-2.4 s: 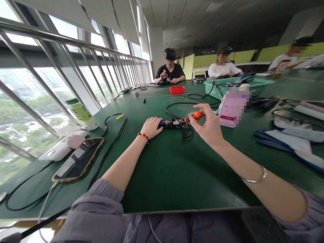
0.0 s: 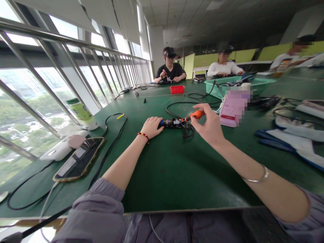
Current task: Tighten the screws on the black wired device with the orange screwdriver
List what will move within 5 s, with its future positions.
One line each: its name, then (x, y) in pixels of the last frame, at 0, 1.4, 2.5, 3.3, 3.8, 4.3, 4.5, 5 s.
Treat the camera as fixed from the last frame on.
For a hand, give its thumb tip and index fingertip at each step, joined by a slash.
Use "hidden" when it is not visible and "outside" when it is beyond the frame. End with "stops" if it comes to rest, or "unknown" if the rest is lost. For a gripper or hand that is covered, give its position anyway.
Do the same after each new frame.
right hand: (192, 118)/(192, 111) (194, 115)/(196, 115) (193, 116)/(194, 113) (193, 117)/(193, 114) (191, 116)/(191, 120) stops

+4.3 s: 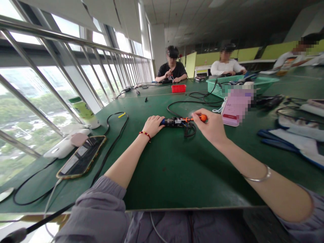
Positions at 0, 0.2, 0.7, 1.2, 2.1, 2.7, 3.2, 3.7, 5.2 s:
left hand: (164, 125)/(164, 119) (164, 125)/(165, 119) (164, 126)/(165, 120) (163, 125)/(165, 119) (163, 125)/(166, 118) (161, 125)/(166, 117) (178, 123)/(178, 121) (190, 139)/(185, 140) (189, 140)/(185, 142)
right hand: (193, 115)/(192, 119) (193, 115)/(192, 119) (194, 116)/(193, 119) (191, 119)/(191, 117) (192, 117)/(192, 112) stops

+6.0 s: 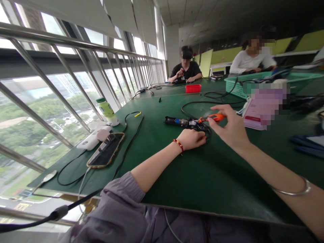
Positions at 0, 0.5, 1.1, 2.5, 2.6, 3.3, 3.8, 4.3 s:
left hand: (206, 138)/(199, 142) (205, 138)/(199, 141) (178, 124)/(176, 127) (182, 126)/(178, 130) stops

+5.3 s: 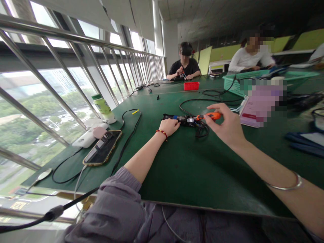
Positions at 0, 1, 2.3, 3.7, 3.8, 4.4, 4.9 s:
orange screwdriver: (210, 117) (211, 112) (209, 111) (211, 110) (211, 112) (212, 117) (197, 130)
black wired device: (182, 120) (182, 120) (182, 120) (182, 120) (182, 121) (182, 121) (173, 120)
left hand: (180, 123)/(176, 127) (180, 124)/(176, 128) (182, 123)/(184, 115) (181, 124)/(184, 116) (181, 124)/(183, 114) (181, 123)/(181, 114) (173, 125)/(168, 122)
right hand: (207, 117)/(208, 111) (208, 117)/(209, 106) (208, 116)/(211, 104) (210, 115)/(212, 103) (209, 115)/(211, 105) (206, 115)/(208, 113) (194, 135)/(190, 131)

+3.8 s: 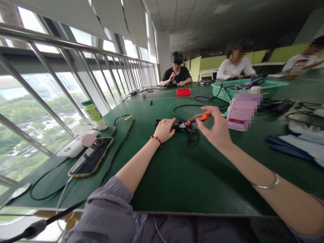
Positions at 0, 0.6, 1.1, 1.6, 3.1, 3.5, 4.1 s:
orange screwdriver: (200, 118) (201, 124) (188, 135) (184, 139) (194, 125) stops
black wired device: (175, 126) (175, 127) (166, 126) (133, 124) (175, 128) (173, 128) (173, 128)
left hand: (174, 129)/(175, 120) (174, 129)/(174, 120) (166, 130)/(161, 127) (135, 125)/(131, 121) (170, 127)/(171, 122) (143, 126)/(148, 122) (151, 128)/(150, 127)
right hand: (199, 121)/(200, 112) (196, 121)/(198, 119) (186, 141)/(182, 136) (185, 145)/(180, 140) (194, 132)/(190, 122) stops

